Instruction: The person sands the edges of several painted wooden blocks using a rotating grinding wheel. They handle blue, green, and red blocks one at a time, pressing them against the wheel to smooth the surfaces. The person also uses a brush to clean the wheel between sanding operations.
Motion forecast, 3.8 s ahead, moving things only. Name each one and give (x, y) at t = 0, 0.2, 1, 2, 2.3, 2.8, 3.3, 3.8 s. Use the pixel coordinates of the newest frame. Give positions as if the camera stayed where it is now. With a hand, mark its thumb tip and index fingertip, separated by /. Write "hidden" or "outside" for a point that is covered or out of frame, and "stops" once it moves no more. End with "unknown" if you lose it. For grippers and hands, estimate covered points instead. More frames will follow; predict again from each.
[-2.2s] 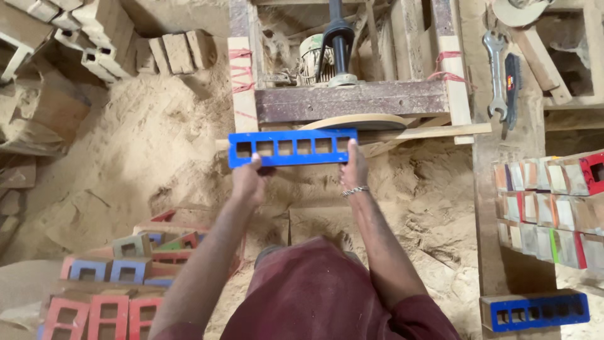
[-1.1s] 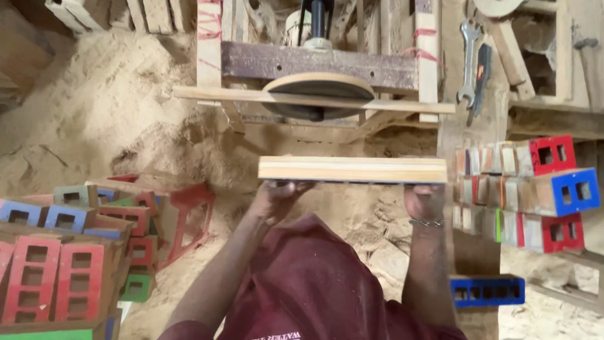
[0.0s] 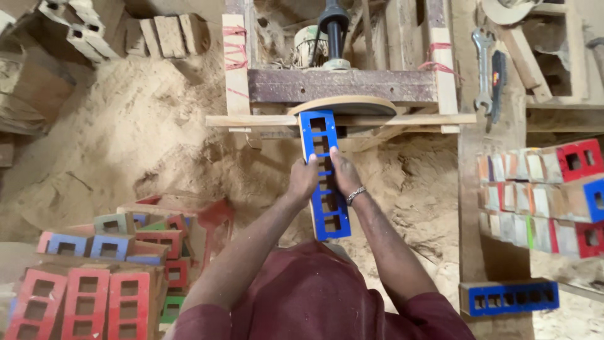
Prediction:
blue wooden block with six square holes: (325, 174) (327, 174) (383, 182) (258, 117) (312, 118) (392, 122) (352, 206) (325, 176)
left hand: (314, 152)/(320, 161) (317, 153)/(322, 162) (376, 166)/(372, 157) (230, 122)/(234, 123) (283, 127)/(284, 126) (367, 124)/(359, 129) (324, 215)/(307, 184) (315, 151)/(325, 157)
right hand: (335, 148)/(322, 157) (339, 150)/(324, 160) (391, 160)/(382, 171) (320, 111)/(312, 131) (374, 110)/(363, 127) (454, 119)/(435, 134) (354, 209)/(370, 187) (339, 148)/(323, 153)

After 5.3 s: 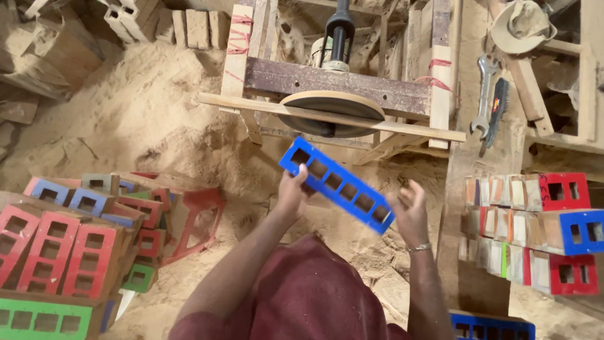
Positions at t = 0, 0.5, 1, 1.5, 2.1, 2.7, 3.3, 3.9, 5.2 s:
blue wooden block with six square holes: (337, 185) (369, 131) (339, 172) (308, 210) (291, 183) (268, 159) (324, 185) (354, 146) (291, 196)
left hand: (304, 166)/(305, 160) (332, 119)/(334, 125) (324, 135)/(324, 140) (302, 205)/(308, 171) (256, 217)/(268, 217) (221, 168)/(227, 170) (284, 161)/(286, 160) (320, 127)/(328, 134) (253, 227)/(265, 228)
right hand: (390, 188)/(412, 176) (423, 132)/(407, 138) (374, 215)/(350, 210) (327, 205)/(333, 189) (324, 137)/(321, 150) (317, 131)/(312, 139) (365, 204)/(361, 204) (395, 147)/(398, 152) (326, 148)/(324, 158)

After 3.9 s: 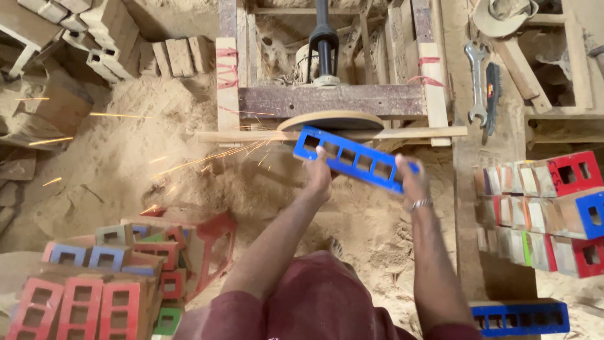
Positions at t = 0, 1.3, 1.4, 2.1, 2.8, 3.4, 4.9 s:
blue wooden block with six square holes: (357, 161) (301, 222) (303, 215) (276, 199) (366, 301) outside hidden
left hand: (319, 147)/(328, 152) (267, 259)/(279, 258) (276, 254)/(290, 255) (225, 215)/(224, 210) (290, 305)/(297, 312) (293, 281)/(292, 262) (281, 284)/(273, 286)
right hand: (398, 156)/(402, 159) (328, 169)/(328, 178) (325, 161)/(335, 171) (333, 181)/(326, 181) (457, 337)/(426, 305) outside (486, 122)/(500, 119)

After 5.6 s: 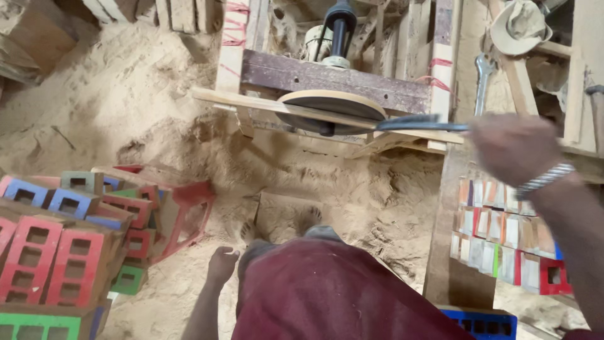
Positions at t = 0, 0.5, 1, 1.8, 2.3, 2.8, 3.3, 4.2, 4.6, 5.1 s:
dark wire brush: (429, 125) (379, 109) (380, 108) (382, 108) (394, 114) (356, 139) (348, 114) (368, 124) (399, 150) (380, 161)
left hand: (238, 250)/(228, 248) (235, 256)/(227, 255) (234, 255)/(227, 253) (236, 251)/(229, 251) (238, 252)/(230, 250) (242, 252)/(233, 249) (248, 246)/(240, 243) (245, 247)/(237, 244) (243, 247)/(235, 244) (241, 250)/(232, 247)
right hand: (477, 127)/(491, 142) (409, 110)/(413, 114) (408, 109)/(423, 113) (416, 113)/(416, 112) (419, 121)/(421, 108) (375, 154)/(385, 158) (374, 129)/(383, 131) (393, 135)/(396, 140) (424, 168)/(425, 173) (403, 183)/(407, 188)

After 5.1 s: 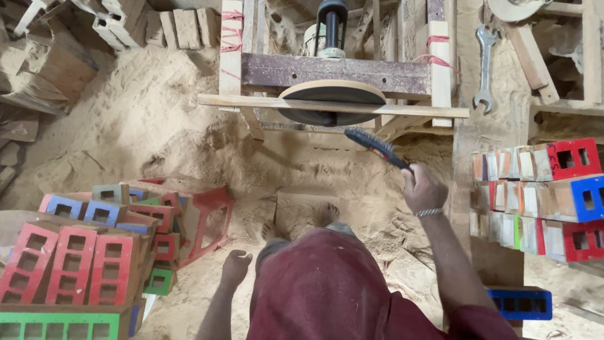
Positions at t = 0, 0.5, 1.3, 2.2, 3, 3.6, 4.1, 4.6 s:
dark wire brush: (380, 150) (375, 112) (358, 111) (395, 125) (346, 119) (310, 154) (340, 107) (351, 107)
left hand: (253, 253)/(244, 251) (257, 258)/(248, 256) (256, 257)/(247, 254) (257, 254)/(248, 252) (257, 254)/(249, 252) (262, 249)/(254, 246) stops
right hand: (405, 168)/(410, 173) (396, 117)/(412, 121) (379, 113)/(394, 115) (422, 135)/(431, 144) (372, 128)/(376, 135) (341, 166)/(344, 172) (366, 117)/(379, 119) (376, 112)/(388, 113)

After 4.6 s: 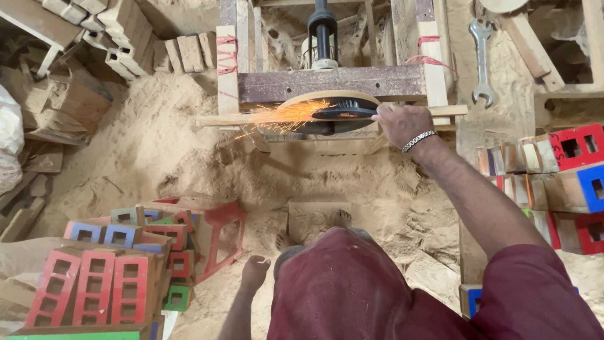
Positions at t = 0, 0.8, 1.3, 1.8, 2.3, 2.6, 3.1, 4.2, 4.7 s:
dark wire brush: (349, 113) (352, 115) (352, 116) (401, 114) (438, 182) (462, 153) (479, 41) hidden hidden
left hand: (271, 258)/(263, 257) (270, 257)/(262, 255) (272, 254)/(264, 251) (269, 257)/(260, 254) (271, 251)/(262, 247) (275, 240)/(268, 238) (296, 227)/(286, 228) (270, 283)/(265, 277) (235, 301)/(224, 292)
right hand: (373, 117)/(386, 117) (376, 120)/(380, 115) (376, 122)/(382, 120) (428, 123)/(436, 125) (427, 207)/(415, 214) (451, 177)/(426, 183) (460, 60)/(458, 67) (322, 189)/(324, 175) (309, 228)/(313, 219)

